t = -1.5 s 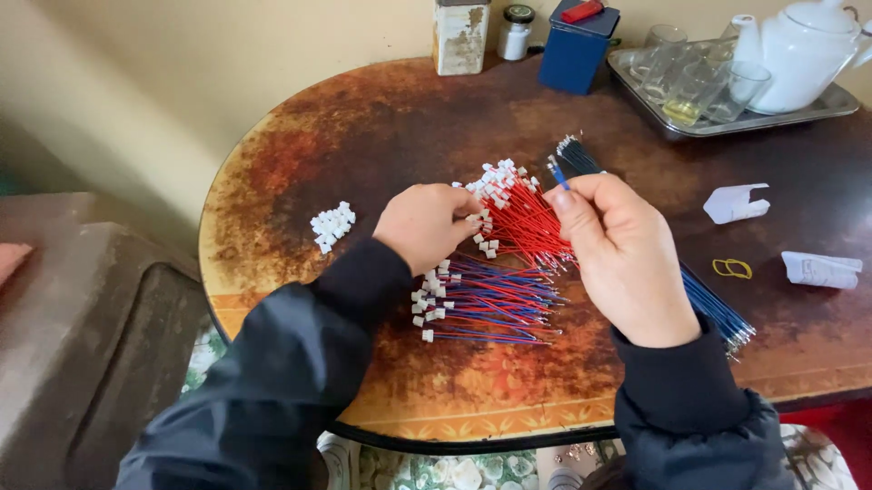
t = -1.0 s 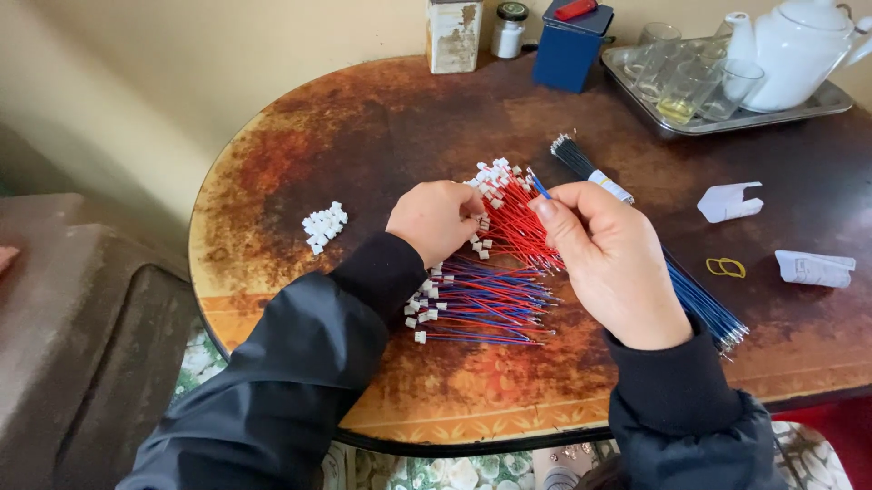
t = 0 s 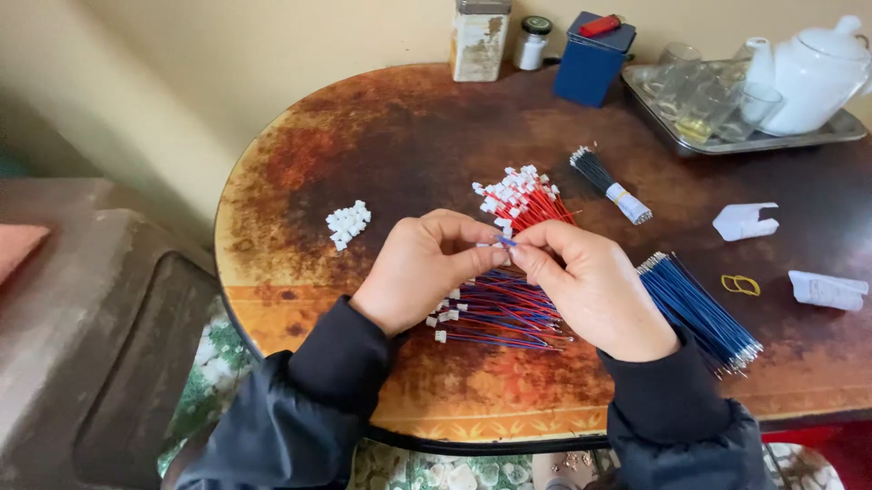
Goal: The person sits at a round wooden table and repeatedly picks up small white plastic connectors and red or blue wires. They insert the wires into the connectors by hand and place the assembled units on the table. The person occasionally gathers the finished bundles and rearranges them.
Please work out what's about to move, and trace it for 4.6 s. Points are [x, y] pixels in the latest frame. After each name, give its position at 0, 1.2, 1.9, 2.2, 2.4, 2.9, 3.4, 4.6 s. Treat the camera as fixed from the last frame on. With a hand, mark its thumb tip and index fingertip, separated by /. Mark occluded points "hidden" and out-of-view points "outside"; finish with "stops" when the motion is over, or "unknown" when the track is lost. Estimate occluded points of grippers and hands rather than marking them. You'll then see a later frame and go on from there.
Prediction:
few thin blue wires: [514, 244] [538, 244] [524, 245] [520, 246] [573, 198] [615, 181] [594, 190] [546, 221]
red wire with white connector: [490, 248] [492, 250] [492, 252] [489, 251] [485, 266] hidden hidden hidden
red wire with white connector: hidden hidden hidden hidden hidden hidden [509, 239] [512, 211]
left hand: [502, 256]/[496, 244] [479, 259]/[486, 235] [485, 259]/[488, 238] [485, 259]/[486, 241] [457, 260]/[464, 248] [503, 249]/[499, 237] [503, 249]/[499, 245] [498, 206]/[499, 209]
right hand: [515, 251]/[514, 264] [516, 258]/[516, 270] [513, 256]/[511, 253] [503, 256]/[502, 256] [568, 217]/[545, 216] [613, 197]/[608, 209] [600, 206]/[594, 220] [561, 232]/[551, 220]

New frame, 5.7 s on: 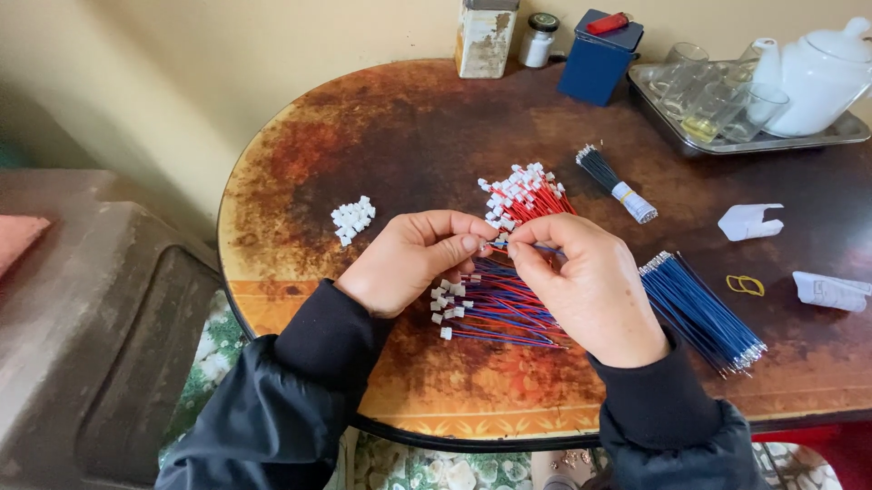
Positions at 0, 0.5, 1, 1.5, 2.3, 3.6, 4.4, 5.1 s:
bundle of red and blue wires with white connectors: [493, 304] [493, 304] [493, 304] [493, 304] [507, 303] [510, 259] [389, 131] [391, 137]
bundle of red wires with white connectors: [533, 200] [533, 200] [533, 200] [533, 200] [533, 200] [533, 200] [533, 200] [535, 218]
red wire with white connector: [496, 245] [499, 244] [495, 247] [500, 267] hidden hidden hidden hidden
left hand: [478, 241]/[491, 237] [477, 243]/[493, 237] [483, 243]/[496, 242] [459, 253]/[475, 254] [494, 315]/[501, 287] [213, 185]/[194, 142] [167, 171]/[145, 136] [348, 215]/[347, 176]
right hand: [519, 249]/[513, 245] [520, 251]/[514, 249] [512, 252]/[505, 250] [555, 233]/[542, 228] [533, 251]/[551, 204] [515, 291]/[538, 283] [407, 144]/[416, 135] [522, 252]/[550, 175]

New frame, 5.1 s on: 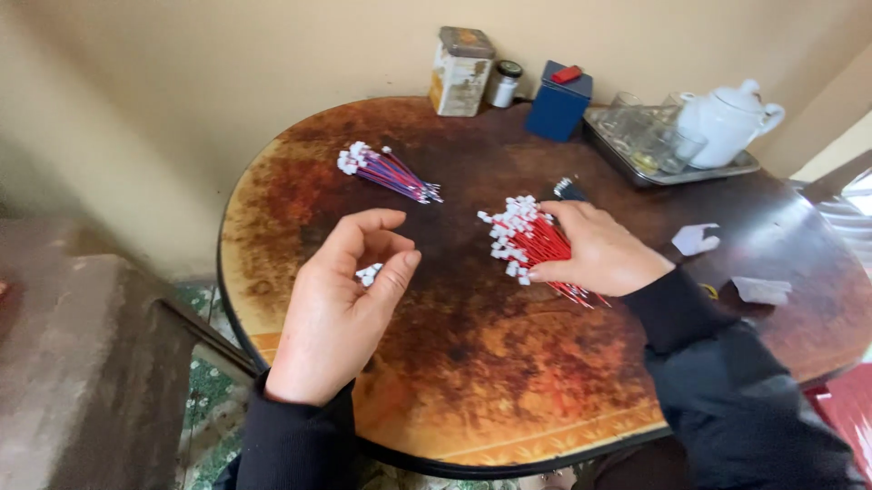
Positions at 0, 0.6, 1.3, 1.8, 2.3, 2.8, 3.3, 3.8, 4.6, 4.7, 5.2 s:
bundle of red wires with white connectors: [538, 244] [495, 241] [502, 255] stops
handful of blue wires: hidden hidden hidden [668, 275] [767, 227] [779, 219] [786, 322] [678, 332] [579, 257] [576, 258] [579, 274]
left hand: [411, 258]/[403, 220] [464, 288]/[462, 252] [670, 420]/[679, 353] [753, 406]/[686, 316] [762, 388]/[690, 312] [704, 382]/[657, 314] [642, 336]/[628, 328] [684, 295]/[655, 241] [513, 322]/[494, 310] [506, 319]/[492, 314] [507, 292]/[506, 290]
right hand: [531, 275]/[542, 204] [512, 271]/[504, 236] [656, 303]/[676, 296] [674, 297]/[676, 301] [776, 248]/[753, 240] [769, 230]/[752, 223] [748, 325]/[746, 316] [685, 346]/[675, 337] [573, 265]/[566, 256] [571, 267]/[564, 257] [555, 279]/[550, 283]

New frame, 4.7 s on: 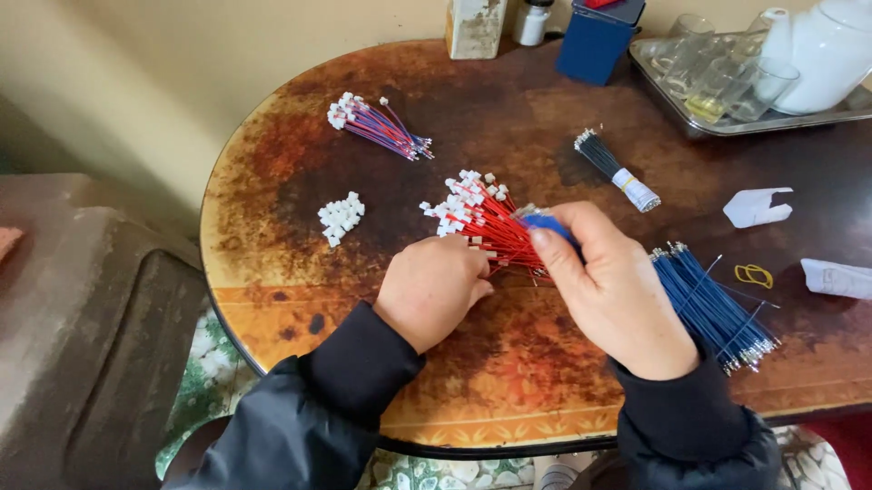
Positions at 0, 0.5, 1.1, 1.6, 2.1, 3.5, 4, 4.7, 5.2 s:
handful of blue wires: [552, 227] [551, 246] [537, 260] [539, 260] [532, 262] [532, 266] [532, 266] [515, 275] [660, 194]
red wire with white connector: [495, 261] [494, 250] [494, 255] [485, 260] [481, 266] [483, 267] [484, 268] [480, 269] [495, 315]
left hand: [488, 292]/[473, 285] [476, 261]/[477, 260] [479, 262]/[482, 258] [465, 260]/[479, 251] [469, 269]/[478, 253] [469, 271]/[476, 252] [470, 272]/[477, 253] [469, 277]/[474, 251] [448, 287]/[451, 277]
right hand: [540, 238]/[541, 226] [520, 251]/[516, 255] [508, 265]/[503, 265] [510, 266]/[510, 267] [503, 273]/[508, 274] [504, 273]/[504, 273] [504, 272]/[505, 273] [489, 278]/[483, 276] [651, 199]/[619, 210]

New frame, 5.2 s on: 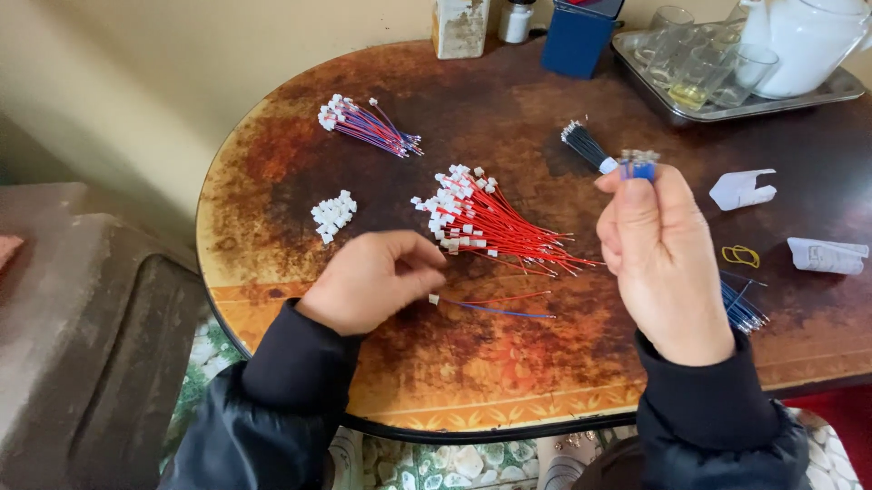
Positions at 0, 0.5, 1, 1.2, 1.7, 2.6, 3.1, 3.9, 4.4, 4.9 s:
handful of blue wires: [638, 174] [571, 197] [540, 238] [528, 245] [515, 249] [524, 247] [519, 248] [518, 245] [512, 247] [502, 252]
red wire with white connector: hidden [472, 245] [476, 233] [476, 252] [487, 271] [483, 258] [478, 254] [476, 254] [474, 254] [470, 250]
left hand: [440, 279]/[442, 269] [462, 251]/[454, 247] [464, 237]/[465, 228] [466, 254]/[471, 246] [471, 252]/[472, 254] [459, 248]/[465, 242] stops
right hand: [628, 179]/[599, 194] [567, 206]/[553, 219] [516, 243]/[510, 248] [500, 253]/[495, 251] [488, 256]/[489, 260] [493, 256]/[498, 263] [489, 254]/[502, 271] [493, 259]/[494, 256] [490, 256]/[498, 258] [481, 256]/[488, 256]

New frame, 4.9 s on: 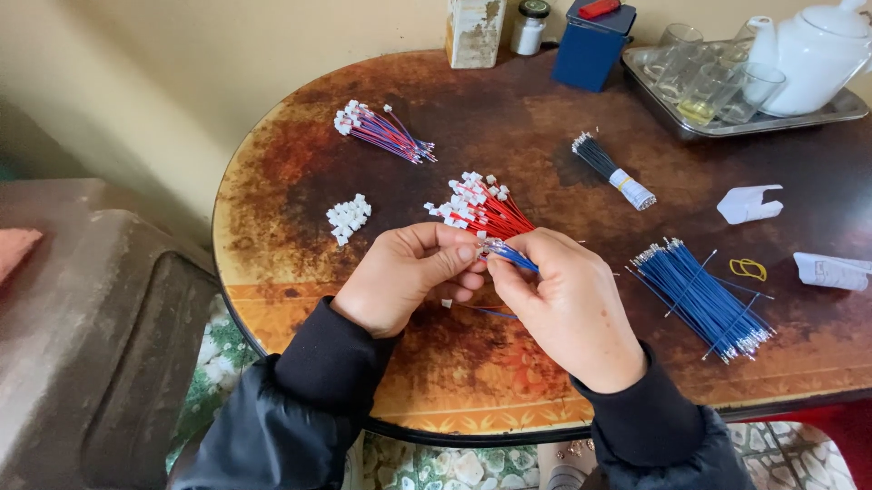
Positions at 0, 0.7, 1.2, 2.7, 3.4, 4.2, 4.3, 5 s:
handful of blue wires: [518, 257] [701, 190] [618, 252] [572, 215] [535, 244] [523, 245] [531, 244] [530, 255]
red wire with white connector: [485, 255] [512, 290] [510, 318] stops
red wire with white connector: hidden hidden hidden [514, 209] [515, 237] [463, 255] [467, 249] [484, 256]
left hand: [471, 249]/[479, 251] [470, 271]/[473, 274] [450, 262]/[455, 253] [466, 225]/[473, 215] [483, 244]/[484, 243] [457, 265]/[453, 227] [459, 259]/[457, 224] [465, 252]/[471, 238]
right hand: [497, 261]/[504, 261] [674, 180]/[639, 193] [600, 243]/[576, 256] [557, 215]/[541, 225] [500, 241]/[501, 253] [504, 250]/[511, 239] [511, 246]/[522, 244] [501, 267]/[506, 275]

